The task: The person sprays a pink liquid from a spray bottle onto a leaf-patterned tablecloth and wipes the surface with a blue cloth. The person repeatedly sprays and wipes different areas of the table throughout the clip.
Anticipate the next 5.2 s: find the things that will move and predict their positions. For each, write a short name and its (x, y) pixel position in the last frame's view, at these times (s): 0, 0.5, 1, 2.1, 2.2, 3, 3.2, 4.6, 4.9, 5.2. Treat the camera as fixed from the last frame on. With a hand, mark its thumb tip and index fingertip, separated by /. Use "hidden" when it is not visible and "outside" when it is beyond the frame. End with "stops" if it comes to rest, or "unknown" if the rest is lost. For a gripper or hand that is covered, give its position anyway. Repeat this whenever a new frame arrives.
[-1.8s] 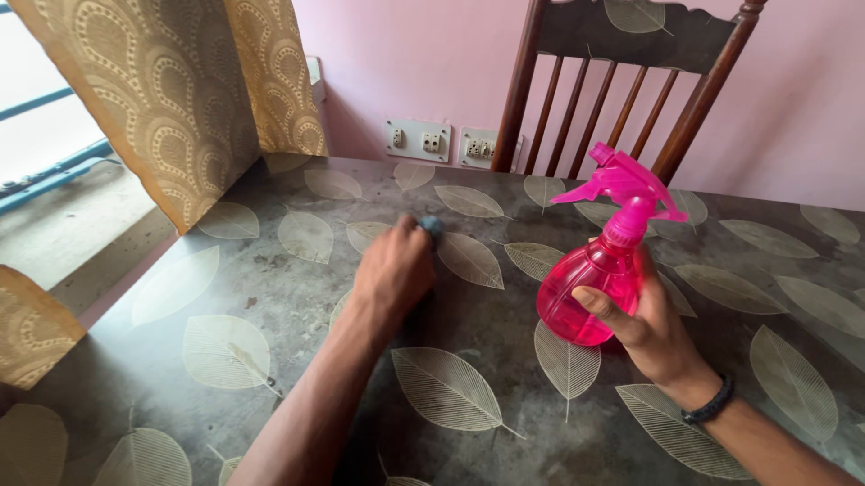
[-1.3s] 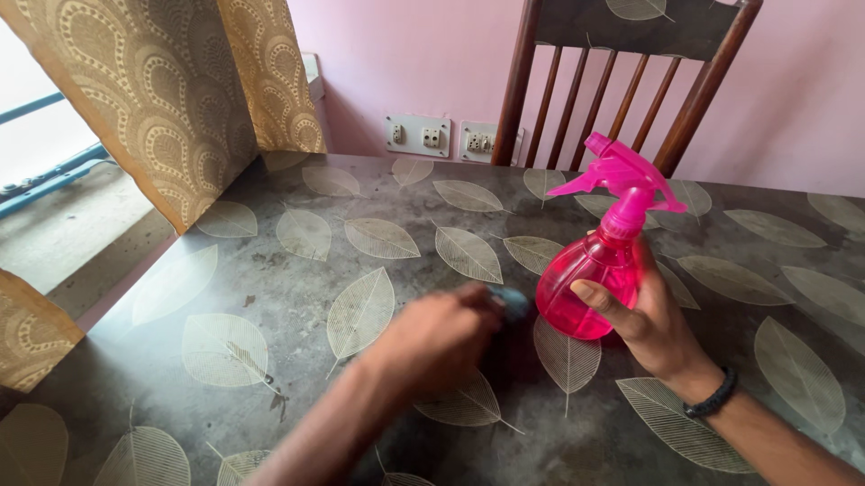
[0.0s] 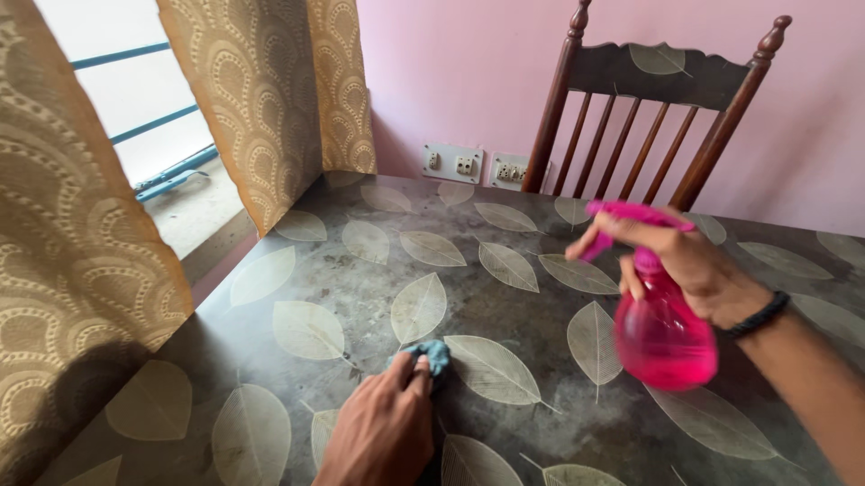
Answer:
pink spray bottle: (658, 304) (692, 389) (716, 423) (609, 306) (608, 311) stops
blue cloth: (430, 356) (504, 423) (509, 427) (422, 350) (463, 380) (460, 352) (345, 290) (346, 293) (312, 297) (424, 332)
left hand: (419, 387)/(423, 365) (500, 455)/(494, 440) (496, 456)/(501, 442) (410, 370)/(411, 373) (455, 389)/(448, 399) (437, 365)/(434, 375) (334, 313)/(337, 317) (322, 319)/(324, 315) (309, 326)/(301, 331) (409, 352)/(405, 351)
right hand: (606, 215)/(583, 226) (568, 299)/(588, 353) (586, 341)/(604, 377) (592, 311)/(593, 277) (594, 317)/(594, 283) (596, 320)/(596, 286) (586, 337)/(600, 282) (581, 336)/(592, 285) stops

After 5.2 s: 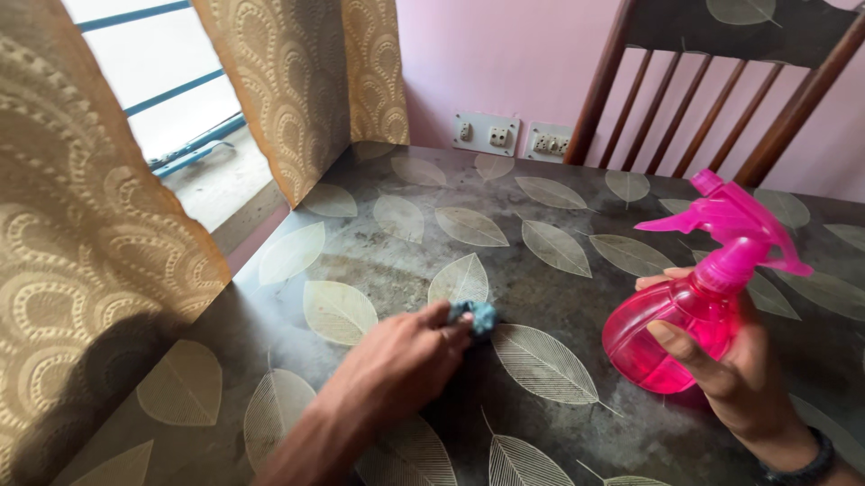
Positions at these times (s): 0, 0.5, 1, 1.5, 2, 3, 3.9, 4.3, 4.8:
blue cloth: (473, 317) (314, 262) (236, 257) (395, 279) (355, 275) (436, 295) (389, 268) (327, 263) (381, 231)
left hand: (458, 338)/(452, 336) (313, 281)/(311, 292) (244, 270)/(236, 284) (371, 301)/(376, 295) (348, 294)/(348, 302) (423, 310)/(417, 316) (375, 281)/(374, 289) (323, 277)/(316, 291) (377, 244)/(374, 256)

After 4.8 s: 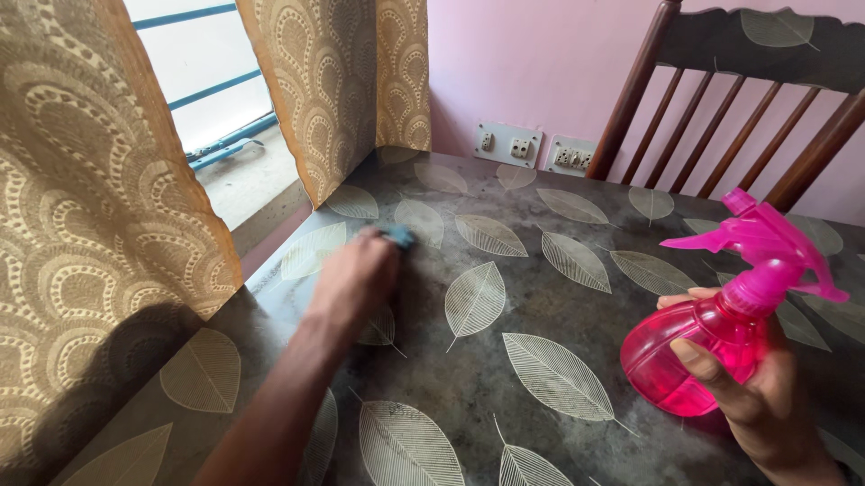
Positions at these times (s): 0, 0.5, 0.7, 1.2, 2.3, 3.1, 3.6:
pink spray bottle: (708, 324) (707, 324) (708, 323) (706, 323) (706, 322) (631, 272) (569, 224)
blue cloth: (395, 236) (501, 287) (423, 245) (501, 280) (390, 231) (383, 232) (484, 266)
left hand: (390, 250)/(387, 261) (499, 294)/(485, 309) (409, 258)/(406, 265) (496, 296)/(486, 303) (392, 246)/(386, 256) (384, 244)/(376, 255) (479, 291)/(478, 284)
right hand: (682, 348)/(695, 297) (679, 351)/(692, 296) (680, 349)/(692, 295) (681, 350)/(694, 296) (678, 347)/(691, 290) (607, 302)/(613, 244) (547, 257)/(561, 198)

